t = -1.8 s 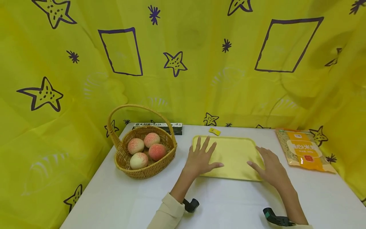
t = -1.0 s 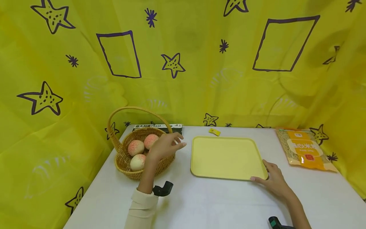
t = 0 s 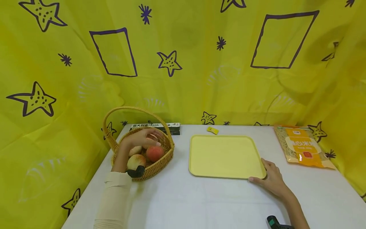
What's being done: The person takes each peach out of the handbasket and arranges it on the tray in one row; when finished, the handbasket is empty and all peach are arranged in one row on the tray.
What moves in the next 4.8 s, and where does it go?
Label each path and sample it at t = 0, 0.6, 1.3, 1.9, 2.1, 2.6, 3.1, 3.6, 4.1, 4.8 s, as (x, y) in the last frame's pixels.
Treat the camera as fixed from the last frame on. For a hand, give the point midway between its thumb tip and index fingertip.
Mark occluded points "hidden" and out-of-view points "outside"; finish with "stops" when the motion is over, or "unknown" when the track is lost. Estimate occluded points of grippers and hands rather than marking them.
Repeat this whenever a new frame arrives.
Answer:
pink and cream peach: (155, 153) (155, 153) (155, 153) (155, 153) (155, 153) (157, 153) (157, 153) (157, 151) (156, 144) (154, 142)
left hand: (163, 140) (165, 147) (163, 150) (164, 150) (163, 151) (162, 152) (162, 152) (161, 149) (160, 142) (158, 140)

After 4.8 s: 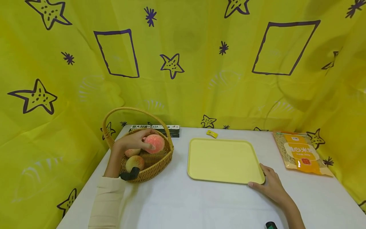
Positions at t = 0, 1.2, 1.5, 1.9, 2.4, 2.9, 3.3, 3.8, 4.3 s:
pink and cream peach: (154, 144) (182, 151) (192, 152) (203, 157) (214, 160) (223, 154) (232, 151) (245, 153) (248, 153)
left hand: (159, 142) (189, 150) (200, 152) (209, 159) (221, 161) (230, 155) (238, 151) (251, 153) (252, 153)

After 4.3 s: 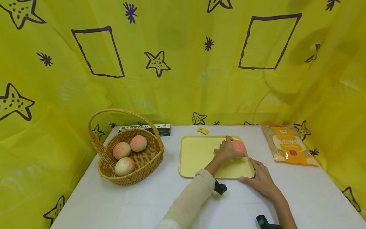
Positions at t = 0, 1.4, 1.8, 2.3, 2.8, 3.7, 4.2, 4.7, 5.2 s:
left hand: (242, 148) (241, 147) (237, 146) (231, 144) (225, 142) (185, 153) (155, 149) (142, 151) (136, 158)

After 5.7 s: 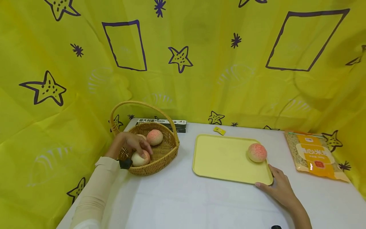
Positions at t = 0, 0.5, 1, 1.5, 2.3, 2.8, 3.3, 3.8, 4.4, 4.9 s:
pink and cream peach: (141, 158) (143, 158) (144, 159) (143, 160) (150, 151) (154, 144) (162, 146) (174, 151) (195, 148) (210, 142)
left hand: (150, 156) (152, 159) (152, 159) (151, 160) (156, 150) (161, 143) (168, 147) (181, 155) (205, 147) (215, 135)

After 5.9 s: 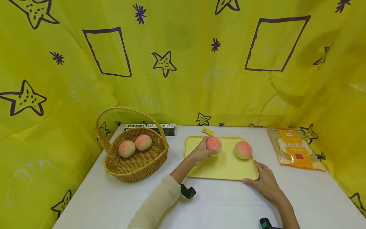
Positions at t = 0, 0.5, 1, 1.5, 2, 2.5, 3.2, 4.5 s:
pink and cream peach: (213, 146) (222, 147) (225, 148) stops
left hand: (219, 144) (228, 147) (231, 147) (231, 147) (231, 147) (231, 146) (230, 144) (207, 140)

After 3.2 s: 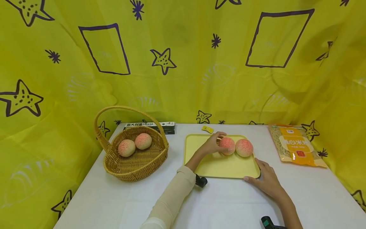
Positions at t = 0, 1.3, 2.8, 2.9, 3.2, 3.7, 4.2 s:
left hand: (231, 142) (208, 139) (138, 135) (139, 135) (143, 134) (149, 137) (150, 138)

